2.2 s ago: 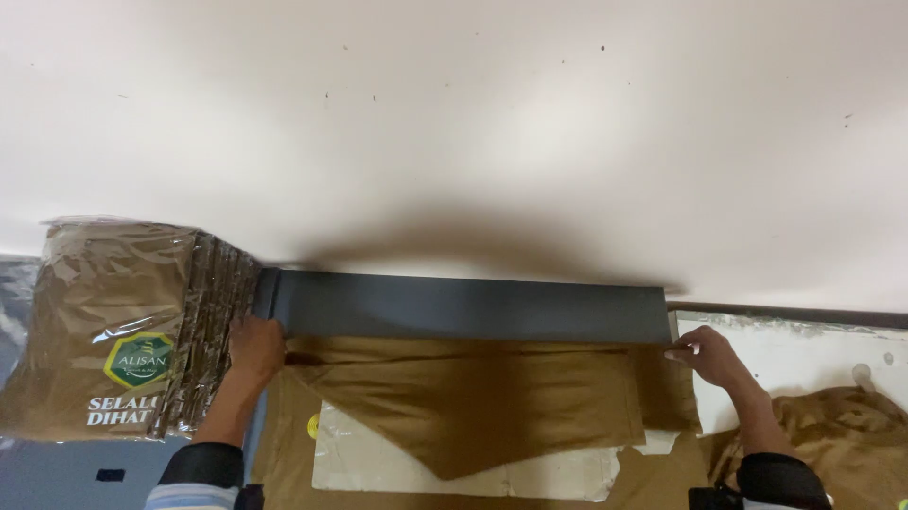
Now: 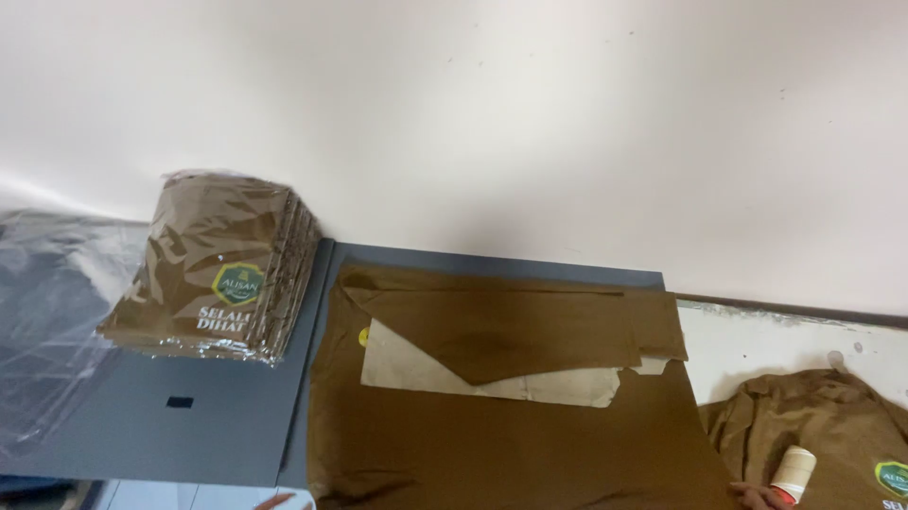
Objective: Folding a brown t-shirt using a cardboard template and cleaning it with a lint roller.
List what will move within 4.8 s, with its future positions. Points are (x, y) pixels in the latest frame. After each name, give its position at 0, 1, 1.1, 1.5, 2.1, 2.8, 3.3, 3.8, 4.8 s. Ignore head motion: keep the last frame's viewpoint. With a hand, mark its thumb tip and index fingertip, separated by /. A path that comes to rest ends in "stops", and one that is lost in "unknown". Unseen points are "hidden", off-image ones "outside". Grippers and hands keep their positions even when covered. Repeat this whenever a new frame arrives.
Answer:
brown t-shirt: (504, 418) (519, 341) (518, 340) (519, 338) (513, 341) (519, 358) (504, 355) (511, 363) (516, 358)
left hand: (303, 470)/(277, 463) (338, 359)/(307, 346) (324, 361)/(311, 351) (322, 287)/(284, 269) (325, 364)/(317, 364) (330, 362)/(319, 362) (479, 439)/(489, 404) (366, 341)/(336, 329) (419, 374)/(394, 345)
right hand: (747, 468)/(730, 470) (676, 399)/(697, 403) (678, 399)/(693, 403) (688, 384)/(695, 388) (690, 413)/(683, 398) (696, 389)/(710, 397) (674, 387)/(693, 392) (677, 393)/(689, 391) (677, 375)/(703, 386)

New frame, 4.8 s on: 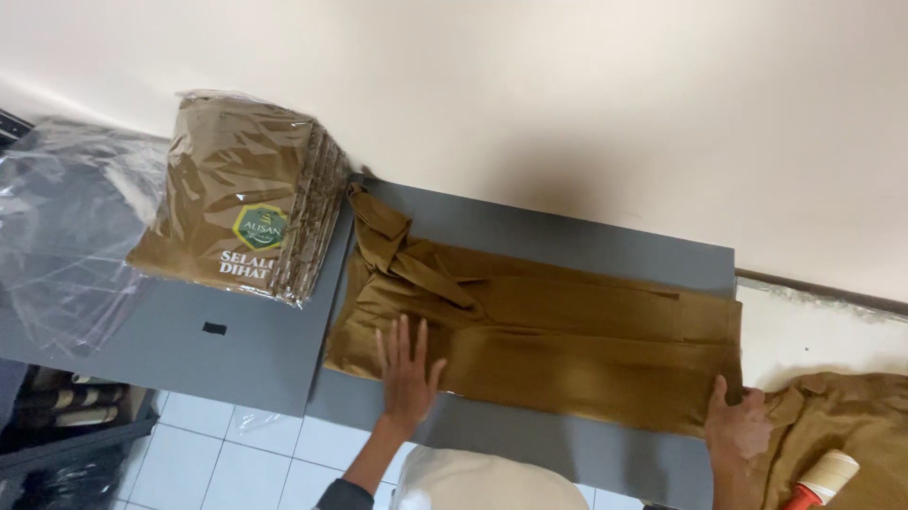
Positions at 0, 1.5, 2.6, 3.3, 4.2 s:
brown t-shirt: (539, 337) (523, 332) (516, 330) (536, 337) (522, 291)
left hand: (433, 346)/(409, 313) (373, 296)/(360, 286) (387, 339)/(359, 306) (375, 362)/(338, 337) (408, 329)/(388, 308)
right hand: (716, 377)/(742, 393) (704, 400)/(742, 399) (698, 449)/(729, 433) (674, 418)/(706, 399) (397, 222)/(392, 220)

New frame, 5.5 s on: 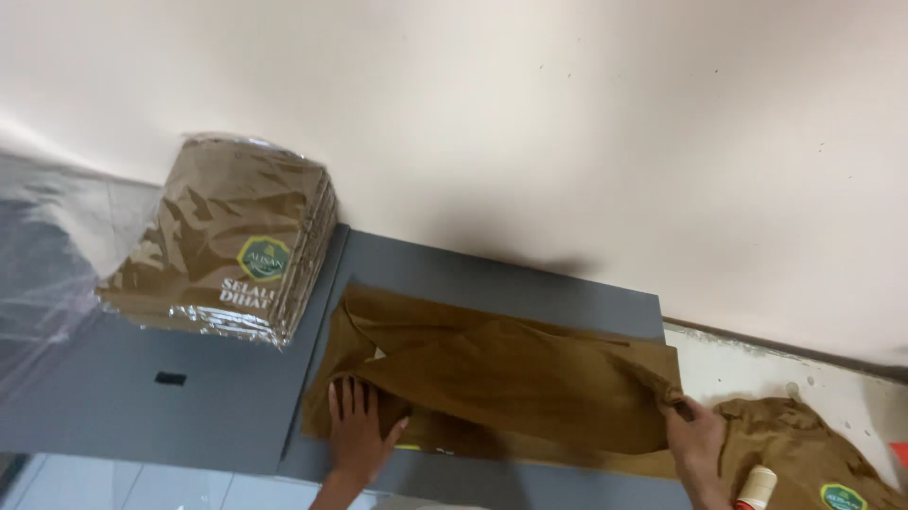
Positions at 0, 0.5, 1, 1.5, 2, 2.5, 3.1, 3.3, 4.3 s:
brown t-shirt: (497, 382) (514, 394) (512, 390) (515, 390) (530, 386) (519, 394) (500, 373) (506, 380) (507, 404)
left hand: (406, 419)/(368, 388) (400, 426)/(371, 394) (387, 386)/(378, 402) (375, 401)/(377, 419) (377, 399)/(356, 399) (414, 416)/(392, 385) (491, 359)/(477, 345) (500, 368)/(490, 350) (499, 347)/(486, 350)
right hand: (661, 401)/(664, 397) (643, 378)/(644, 379) (632, 394)/(634, 395) (646, 398)/(655, 393) (650, 404)/(671, 392) (597, 408)/(608, 392) (503, 340)/(497, 321) (514, 353)/(504, 336) (635, 393)/(652, 386)

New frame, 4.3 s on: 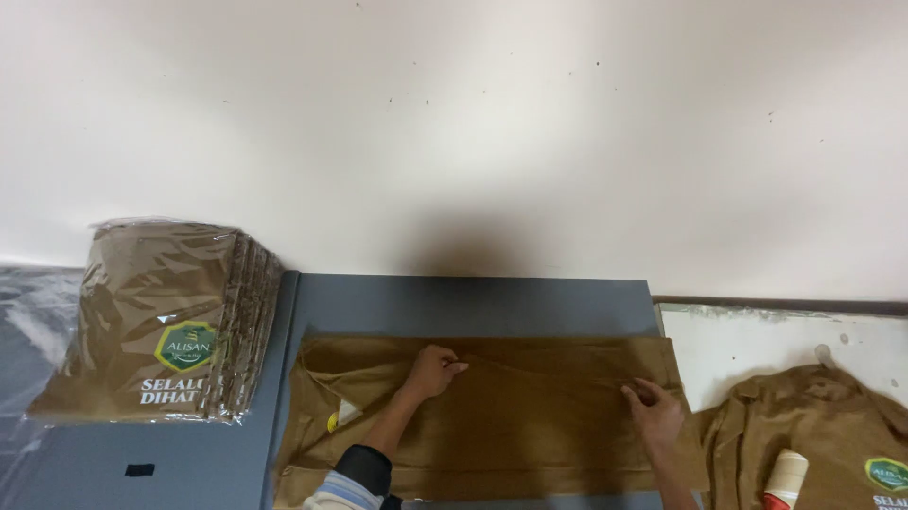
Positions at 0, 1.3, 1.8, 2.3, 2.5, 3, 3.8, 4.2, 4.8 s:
brown t-shirt: (490, 418) (471, 410) (471, 402) stops
lint roller with red handle: (783, 483) (783, 483) (631, 484) (499, 484) (451, 484) (351, 448) (403, 396) (392, 393) (495, 435)
left hand: (465, 364)/(454, 368) (371, 447)/(341, 411) outside/(276, 496) outside/(294, 506) outside/(274, 495) (302, 488)/(308, 443) (333, 406)/(334, 409) (327, 463)/(334, 432) (332, 455)/(335, 432)
right hand: (622, 390)/(641, 379) (567, 461)/(589, 421) unknown

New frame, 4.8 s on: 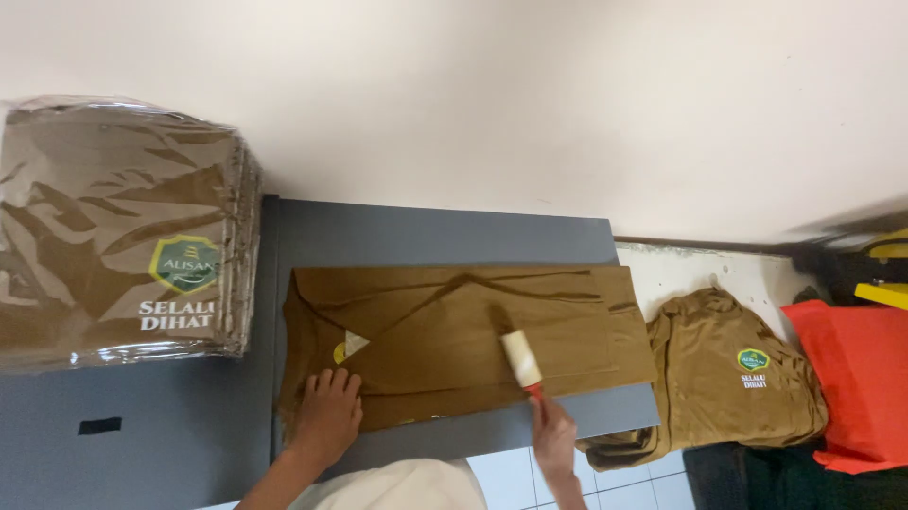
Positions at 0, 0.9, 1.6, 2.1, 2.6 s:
lint roller with red handle: (525, 370) (670, 383) (665, 366) (635, 332) (619, 349)
left hand: (358, 406)/(356, 383) (423, 405)/(398, 364) (403, 389)/(377, 355) (475, 369)/(473, 327) (496, 357)/(494, 316)
right hand: (536, 401)/(539, 405) (656, 413)/(659, 416) (653, 402)/(655, 398) (617, 360)/(617, 365) (609, 375)/(612, 380)

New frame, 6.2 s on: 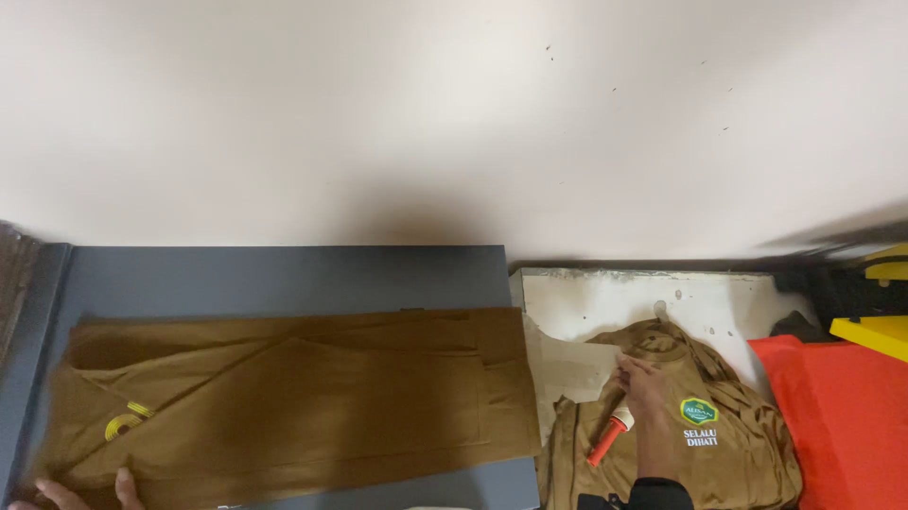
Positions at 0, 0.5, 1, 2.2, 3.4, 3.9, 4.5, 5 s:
brown t-shirt: hidden hidden (295, 418) (275, 396) (325, 411) (342, 412) (328, 415) (323, 420)
cardboard folding template: (567, 371) (636, 402) (654, 422) outside stops
right hand: (622, 356)/(620, 356) (834, 413)/(835, 414) (788, 411)/(799, 412) (388, 423)/(403, 403) (473, 358)/(483, 350) (458, 349)/(457, 342) (443, 347)/(447, 341) (440, 346)/(447, 342)

